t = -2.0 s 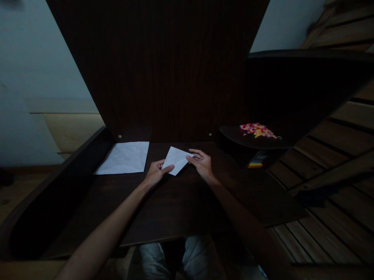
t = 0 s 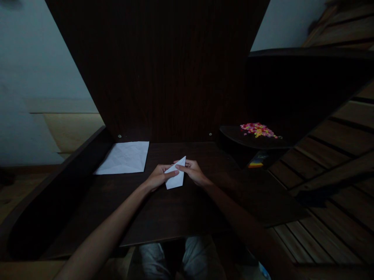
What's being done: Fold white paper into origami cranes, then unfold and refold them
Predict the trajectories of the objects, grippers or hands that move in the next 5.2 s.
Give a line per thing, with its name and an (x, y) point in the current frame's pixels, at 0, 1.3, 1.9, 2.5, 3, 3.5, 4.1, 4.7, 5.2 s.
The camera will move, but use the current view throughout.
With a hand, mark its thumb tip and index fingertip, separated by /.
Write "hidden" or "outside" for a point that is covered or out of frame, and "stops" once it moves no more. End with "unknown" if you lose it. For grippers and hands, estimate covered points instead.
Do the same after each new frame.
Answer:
folded white origami paper: (176, 175) (178, 172) (181, 170) (169, 161) (175, 169) (179, 172) (177, 170) stops
left hand: (180, 173)/(180, 173) (177, 165)/(179, 170) (182, 175)/(179, 170) (169, 159)/(162, 151) (177, 167)/(173, 158) (174, 163)/(175, 160) (175, 166)/(172, 158) (172, 161)/(171, 155) (177, 167)/(173, 157)
right hand: (176, 166)/(174, 163) (182, 159)/(181, 162) (186, 155)/(184, 160) (174, 175)/(174, 178) (178, 166)/(175, 162) (181, 163)/(178, 161) (178, 165)/(178, 157) (181, 161)/(180, 163) (178, 164)/(178, 165)

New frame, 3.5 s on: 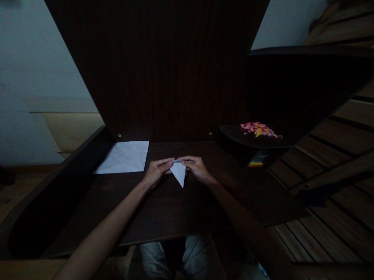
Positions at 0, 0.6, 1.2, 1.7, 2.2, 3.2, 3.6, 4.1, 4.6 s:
right hand: (181, 162)/(178, 160) (178, 165)/(178, 157) (181, 161)/(180, 163) (178, 164)/(178, 165) (175, 170)/(179, 164) (176, 168)/(180, 158) (182, 160)/(180, 155) (180, 162)/(178, 158) (178, 164)/(178, 157)

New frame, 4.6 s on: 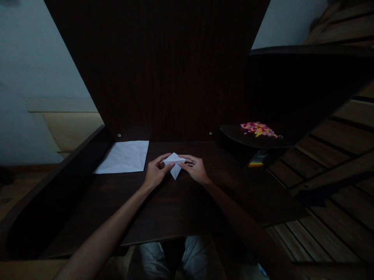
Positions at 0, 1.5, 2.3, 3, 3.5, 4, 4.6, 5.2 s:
left hand: (175, 164)/(172, 154) (174, 164)/(175, 163) (174, 162)/(173, 157) (174, 161)/(171, 155) (175, 163)/(174, 160) (174, 162)/(170, 156) (175, 163)/(173, 158) (175, 164)/(174, 159)
right hand: (178, 164)/(178, 157) (180, 161)/(181, 162) (184, 157)/(185, 159) (181, 161)/(182, 159) (181, 162)/(183, 154) (180, 162)/(182, 156) (176, 169)/(179, 157) (176, 169)/(178, 156)

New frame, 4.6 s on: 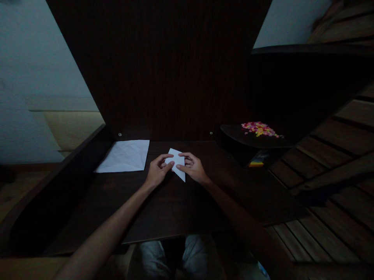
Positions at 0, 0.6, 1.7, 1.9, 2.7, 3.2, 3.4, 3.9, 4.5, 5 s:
folded white origami paper: (177, 163) (177, 162) (171, 155) (172, 155) (178, 164) (181, 167) (180, 170) (179, 169) (178, 164) (178, 163)
left hand: (175, 163)/(173, 157) (176, 163)/(175, 158) (170, 158)/(166, 151) (171, 158)/(166, 151) (170, 166)/(173, 157) (176, 166)/(168, 149) (176, 165)/(172, 153) (175, 165)/(176, 161) (174, 160)/(171, 162) (171, 160)/(169, 156)
right hand: (177, 168)/(179, 157) (177, 169)/(178, 156) (178, 167)/(177, 155) (179, 166)/(177, 155) (186, 159)/(187, 154) (189, 163)/(184, 152) (188, 166)/(182, 156) (186, 164)/(186, 163) (185, 159)/(186, 158) (185, 158)/(186, 155)

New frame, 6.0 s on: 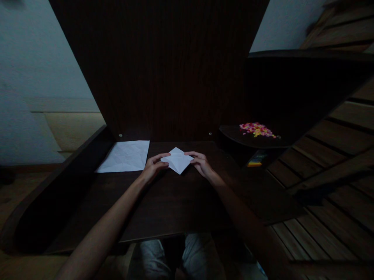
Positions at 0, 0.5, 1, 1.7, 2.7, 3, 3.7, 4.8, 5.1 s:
right hand: (191, 162)/(186, 154) (191, 162)/(186, 154) (192, 161)/(186, 154) (190, 161)/(185, 154) (189, 160)/(184, 155) (182, 163)/(182, 156) (182, 164)/(180, 159) (182, 161)/(181, 158) (183, 161)/(181, 157)

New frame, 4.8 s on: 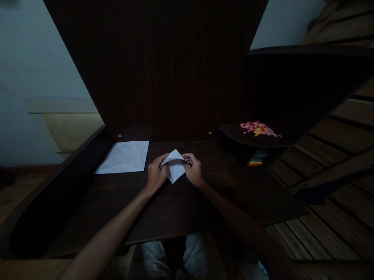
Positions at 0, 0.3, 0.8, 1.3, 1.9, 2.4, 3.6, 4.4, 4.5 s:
folded white origami paper: (174, 166) (174, 165) (173, 167) (175, 166) (177, 165) (174, 166) (181, 171) (183, 180) (184, 181)
left hand: (166, 163)/(170, 155) (165, 163)/(170, 154) (165, 162)/(169, 156) (168, 161)/(168, 156) (170, 161)/(171, 162) (168, 161)/(166, 157) (178, 165)/(175, 159) (182, 173)/(178, 160) (182, 175)/(179, 160)
right hand: (182, 162)/(181, 158) (183, 161)/(181, 158) (181, 161)/(179, 160) (182, 160)/(181, 159) (184, 160)/(183, 158) (180, 162)/(180, 159) (182, 159)/(183, 158) (183, 158)/(187, 154) (184, 157)/(188, 153)

